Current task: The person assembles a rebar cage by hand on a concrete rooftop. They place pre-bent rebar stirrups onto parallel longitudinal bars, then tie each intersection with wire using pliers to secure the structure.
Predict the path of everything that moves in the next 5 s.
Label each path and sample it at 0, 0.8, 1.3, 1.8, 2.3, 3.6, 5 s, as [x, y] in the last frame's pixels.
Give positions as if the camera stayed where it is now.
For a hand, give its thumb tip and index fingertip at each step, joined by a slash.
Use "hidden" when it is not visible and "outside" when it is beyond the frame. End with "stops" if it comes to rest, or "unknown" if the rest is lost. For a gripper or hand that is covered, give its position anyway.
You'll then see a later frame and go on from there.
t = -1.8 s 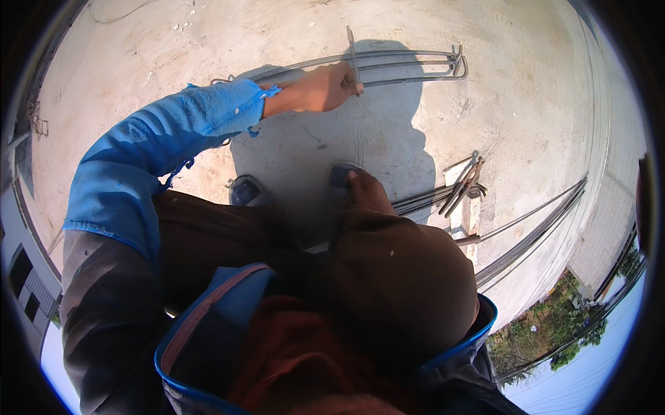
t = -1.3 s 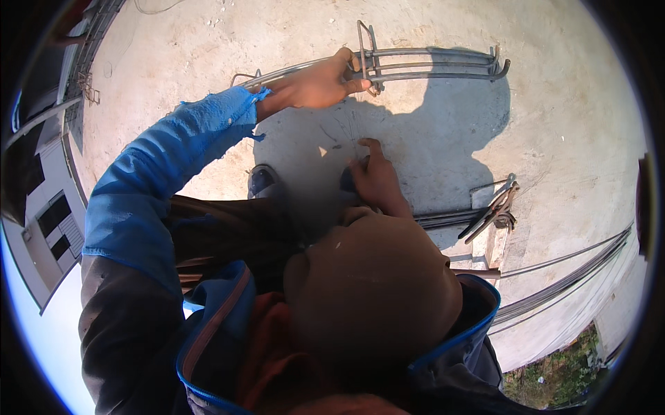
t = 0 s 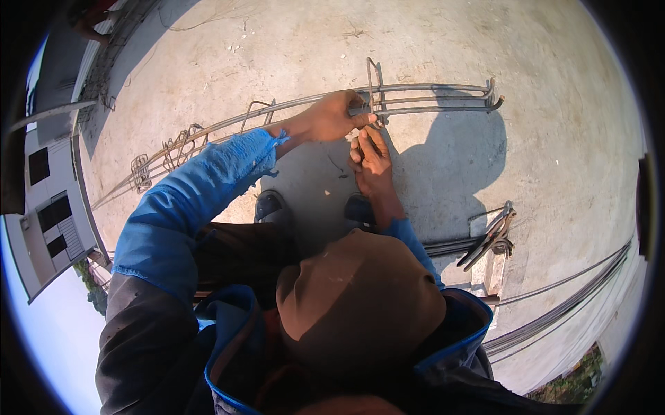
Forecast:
rectangular rebar stirrup: [375, 88] [377, 84] [381, 90] [383, 93] [389, 89] [385, 97] [374, 101]
long hooked rebar rod: [403, 110] [434, 111] [402, 114] [404, 119] [408, 111] [413, 125] [398, 125]
thin tie wire: [364, 131] [364, 152] [360, 153] [369, 138] [364, 145] [370, 132] [368, 144]
left hand: [378, 117]/[359, 107] [378, 127]/[369, 119] [377, 125]/[368, 118] [376, 129]/[368, 118] [377, 124]/[362, 116] [377, 124]/[378, 125] [382, 125]/[378, 125]
right hand: [366, 132]/[358, 127] [376, 95]/[379, 98] [379, 129]/[387, 131] [378, 144]/[378, 151] [381, 118]/[380, 117] [378, 139]/[380, 135] [374, 141]/[373, 144]

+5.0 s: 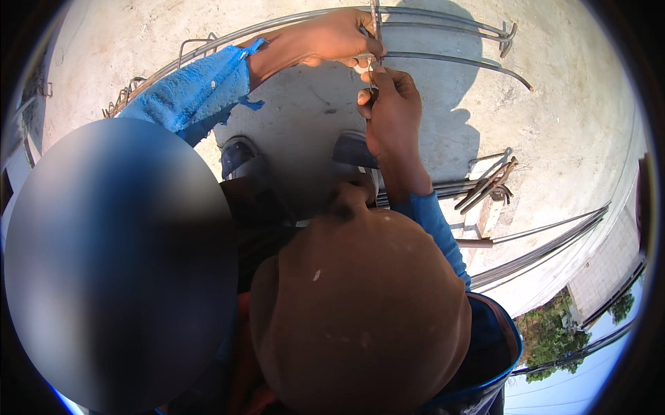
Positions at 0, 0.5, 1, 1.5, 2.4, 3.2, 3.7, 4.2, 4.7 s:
rectangular rebar stirrup: [376, 23] [379, 20] [379, 25] [380, 4] [375, 8] [351, 1] outside outside [346, 3]
long hooked rebar rod: [410, 55] [412, 54] [414, 50] [411, 46] [417, 53] [418, 49] [414, 46] [415, 47] [426, 47]
thin tie wire: [371, 75] [390, 62] [392, 85] [393, 100] [393, 100] hidden hidden hidden hidden
dark-handled pliers: [486, 185] [486, 185] [486, 185] [496, 177] [502, 189] [421, 101] [425, 99] [418, 102] [453, 68]
left hand: [387, 52]/[380, 51] [387, 53]/[380, 50] [388, 51]/[377, 47] [383, 45]/[369, 41] [396, 44]/[389, 48] [402, 43]/[392, 47] stops
right hand: [378, 71]/[373, 74] [405, 66]/[399, 68] [405, 102]/[381, 95] [467, 192]/[481, 181] [485, 195]/[487, 201] [420, 128]/[421, 135] [429, 139]/[431, 137] [414, 140]/[433, 110] [481, 74]/[487, 67]

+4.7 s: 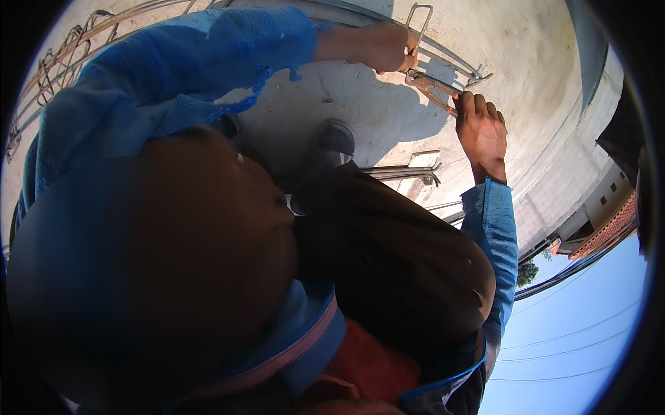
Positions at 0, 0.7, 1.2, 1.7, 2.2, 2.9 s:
long hooked rebar rod: [442, 84] [434, 81] [435, 80] [361, 60] stops
dark-handled pliers: [441, 94] [417, 110] [422, 106] [422, 115] [435, 141] [419, 110]
left hand: [419, 66]/[406, 64] [419, 67]/[411, 58] [416, 67]/[407, 58] [416, 94]/[435, 76] [426, 124]/[427, 116] [424, 140]/[421, 135]
right hand: [461, 108]/[467, 105] [414, 128]/[414, 143] [424, 120]/[430, 134] [409, 127]/[418, 140] [426, 152]/[449, 139] [420, 143]/[428, 148]

